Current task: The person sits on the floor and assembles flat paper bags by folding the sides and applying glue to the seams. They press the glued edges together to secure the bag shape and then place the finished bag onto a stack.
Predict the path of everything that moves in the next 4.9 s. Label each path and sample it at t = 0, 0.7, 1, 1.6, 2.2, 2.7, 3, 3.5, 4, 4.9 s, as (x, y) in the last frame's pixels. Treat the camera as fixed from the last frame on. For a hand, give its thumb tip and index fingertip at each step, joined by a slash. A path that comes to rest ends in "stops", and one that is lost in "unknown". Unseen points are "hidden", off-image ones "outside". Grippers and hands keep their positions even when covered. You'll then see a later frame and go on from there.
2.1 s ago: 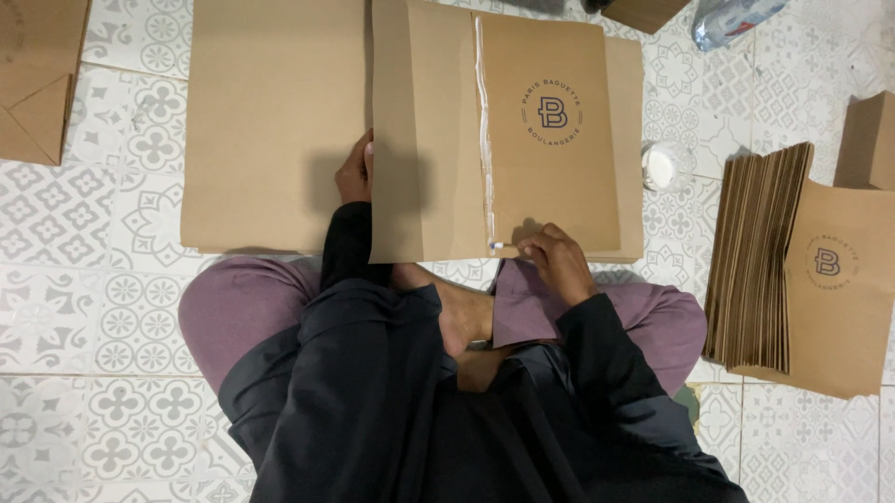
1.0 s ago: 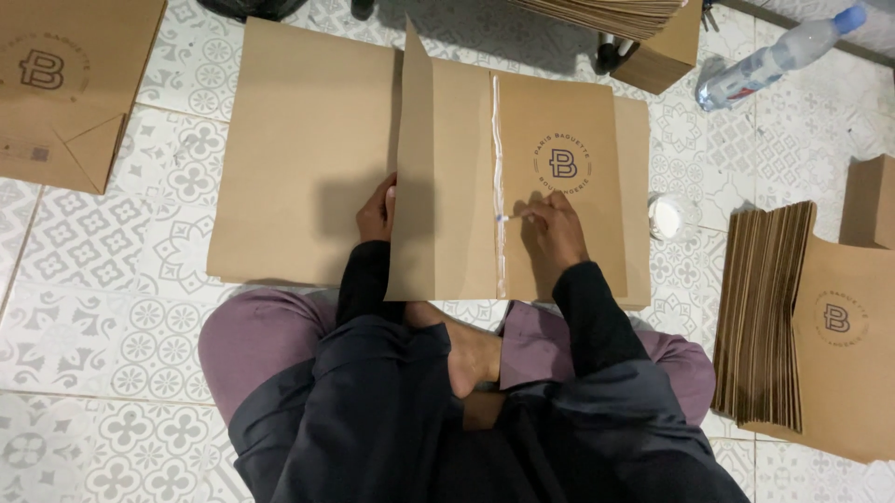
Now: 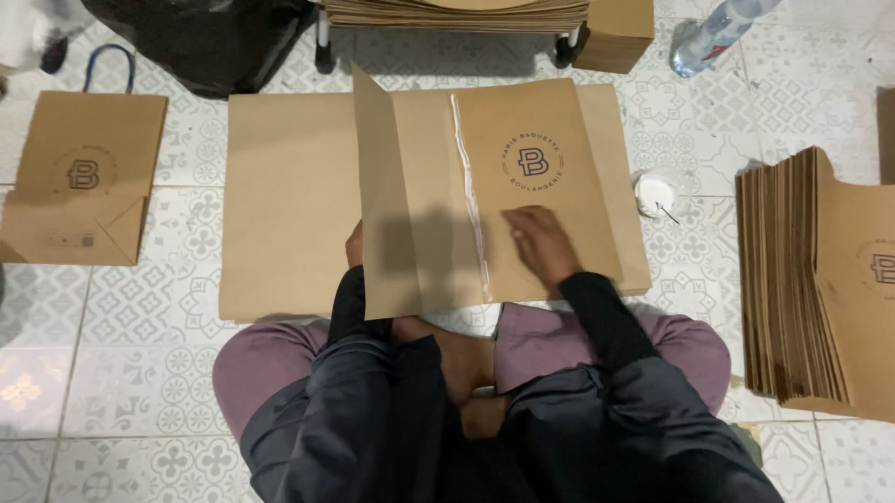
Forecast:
brown paper bag with logo: (478, 196) (484, 198) (483, 200) (497, 183) (501, 177) (538, 186) (535, 197) (527, 187) (535, 173) (538, 179)
left hand: (387, 214)/(384, 200) (387, 226)/(387, 224) (390, 220)/(392, 205) (366, 219)/(394, 198) (381, 219)/(395, 193) (434, 220)/(438, 192) (475, 248)/(468, 217) (480, 243)/(467, 213) (470, 143)/(452, 117) (469, 125)/(449, 104)
right hand: (514, 223)/(510, 213) (476, 218)/(491, 225) (499, 230)/(477, 225) (405, 244)/(400, 214) (417, 244)/(407, 236) (521, 252)/(525, 250) (552, 246)/(537, 257) (488, 250)/(494, 221) (494, 237)/(498, 205) (474, 111)/(474, 82)

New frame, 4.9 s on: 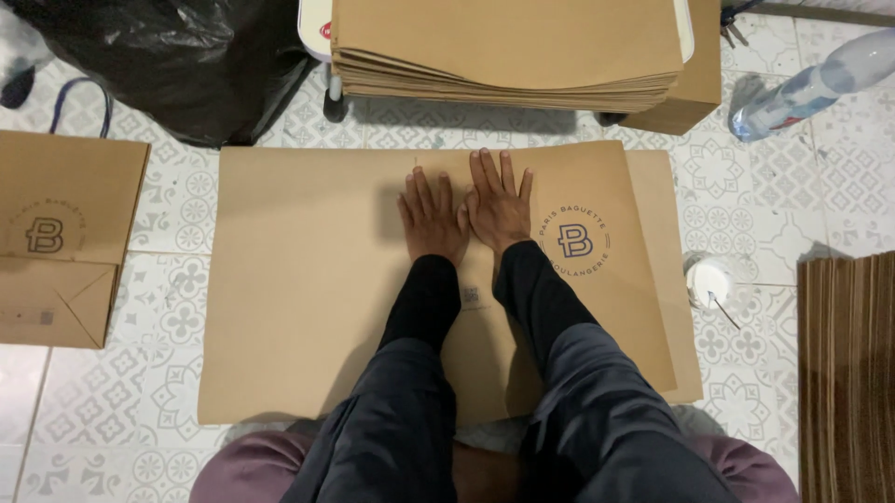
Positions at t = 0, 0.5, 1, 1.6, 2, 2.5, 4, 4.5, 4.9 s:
brown paper bag with logo: (543, 272) (541, 278) (542, 288) (539, 274) (533, 258) (531, 258) (539, 245) (543, 239) (543, 234)
left hand: (465, 206)/(444, 177) (464, 198)/(448, 165) (464, 203)/(444, 169) (472, 282)/(445, 248) (477, 304)/(450, 269) (482, 318)/(458, 279) (520, 357)/(499, 297) (517, 356)/(499, 289) (517, 351)/(499, 286)
right hand: (472, 189)/(474, 154) (469, 193)/(475, 160) (473, 256)/(481, 221) (473, 242)/(480, 207) (473, 242)/(484, 208) (493, 320)/(495, 283) (515, 358)/(512, 307) (513, 353)/(510, 303) (517, 350)/(514, 304)

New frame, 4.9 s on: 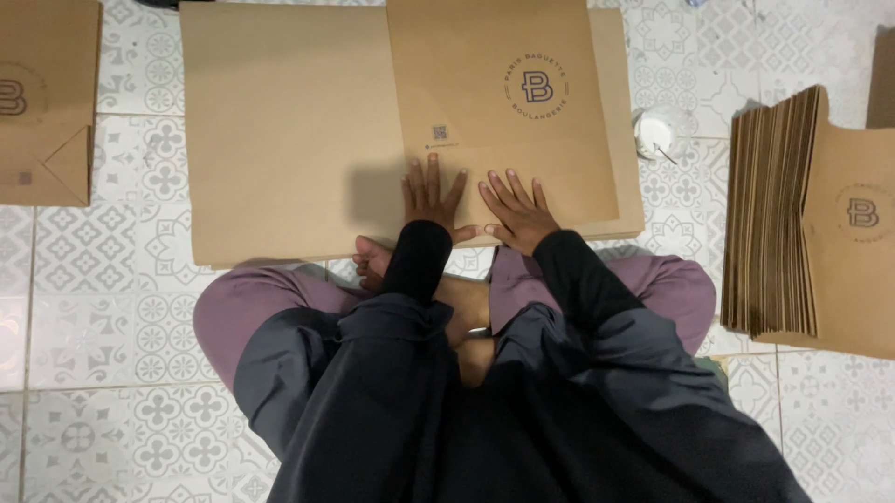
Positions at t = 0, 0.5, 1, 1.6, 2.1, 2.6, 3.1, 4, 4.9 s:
brown paper bag with logo: (503, 115) (499, 110) (499, 111) (497, 110) (505, 119) (513, 122) (539, 136) outside outside
left hand: (483, 232)/(465, 171) (476, 229)/(462, 168) (478, 227)/(460, 166) (476, 224)/(459, 163) (481, 227)/(454, 164) (432, 199)/(404, 174) (451, 230)/(445, 198) outside outside
right hand: (483, 227)/(479, 187) (473, 169)/(471, 138) (470, 144)/(468, 116) (467, 124)/(467, 97) (511, 218)/(507, 190) (599, 188)/(614, 173) (646, 205)/(651, 187) outside outside

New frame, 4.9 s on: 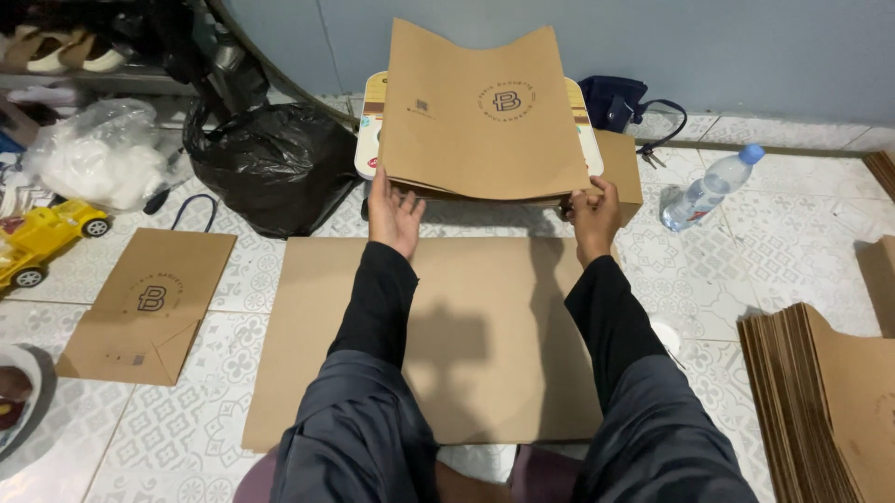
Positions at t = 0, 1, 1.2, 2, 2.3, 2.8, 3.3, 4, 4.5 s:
brown paper bag with logo: (481, 115) (509, 125) stops
brown paper bag sheet with logo: (459, 335) (459, 335) (459, 335) (457, 337) (459, 331) (458, 362) (445, 375) (432, 354) (430, 346)
left hand: (377, 163)/(385, 178) (443, 388)/(429, 353) (431, 411)/(424, 376) (434, 420)/(423, 386) (438, 417)/(426, 384) (446, 414)/(437, 386) (446, 400)/(425, 371) (427, 393)/(407, 364) (429, 393)/(409, 364)
right hand: (579, 192)/(592, 179) (616, 350)/(620, 333) (637, 379)/(650, 371) (666, 379)/(666, 364) (664, 373)/(668, 368) (571, 392)/(568, 363) (425, 494)/(427, 446) (497, 304)/(512, 277) (495, 305)/(511, 279)

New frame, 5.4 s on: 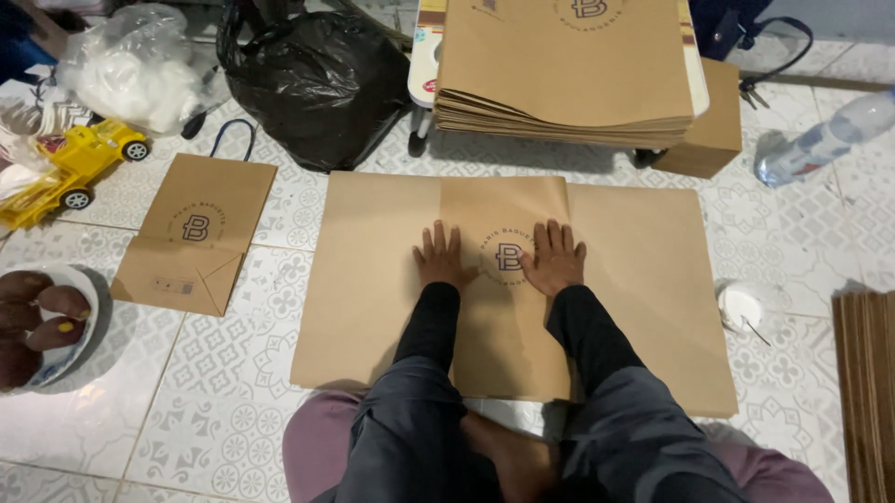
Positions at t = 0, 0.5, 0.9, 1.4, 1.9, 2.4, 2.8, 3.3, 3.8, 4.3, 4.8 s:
left hand: (478, 271)/(456, 226) (477, 277)/(452, 233) (484, 277)/(464, 232) (496, 277)/(472, 232) (493, 277)/(471, 233) (492, 279)/(472, 232) (494, 277)/(474, 227) (496, 278)/(475, 226) (497, 275)/(477, 226) (495, 317)/(476, 262) (497, 315)/(474, 261)
right hand: (523, 253)/(537, 224) (539, 235)/(553, 215) (550, 243)/(567, 218) (566, 233)/(578, 205) (568, 225)/(574, 203) (568, 218)/(578, 198) (567, 221)/(578, 198) (575, 248)/(582, 226) (578, 260)/(584, 235) (579, 248)/(585, 224) (576, 263)/(582, 240)

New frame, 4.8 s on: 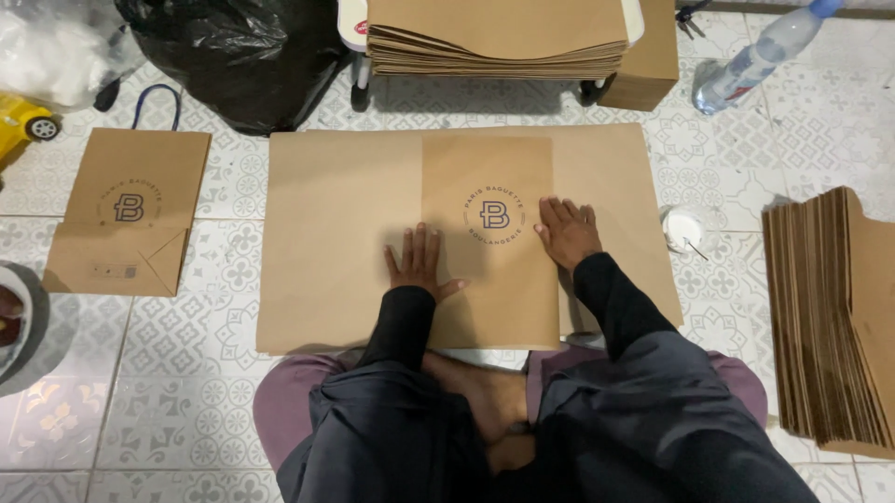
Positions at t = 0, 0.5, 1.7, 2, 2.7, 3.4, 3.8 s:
right hand: (538, 223)/(542, 200) (538, 219)/(538, 194) (556, 282)/(561, 266) (545, 225)/(556, 219) (552, 262)/(567, 258) (565, 333)/(568, 316) (567, 317)/(574, 302)

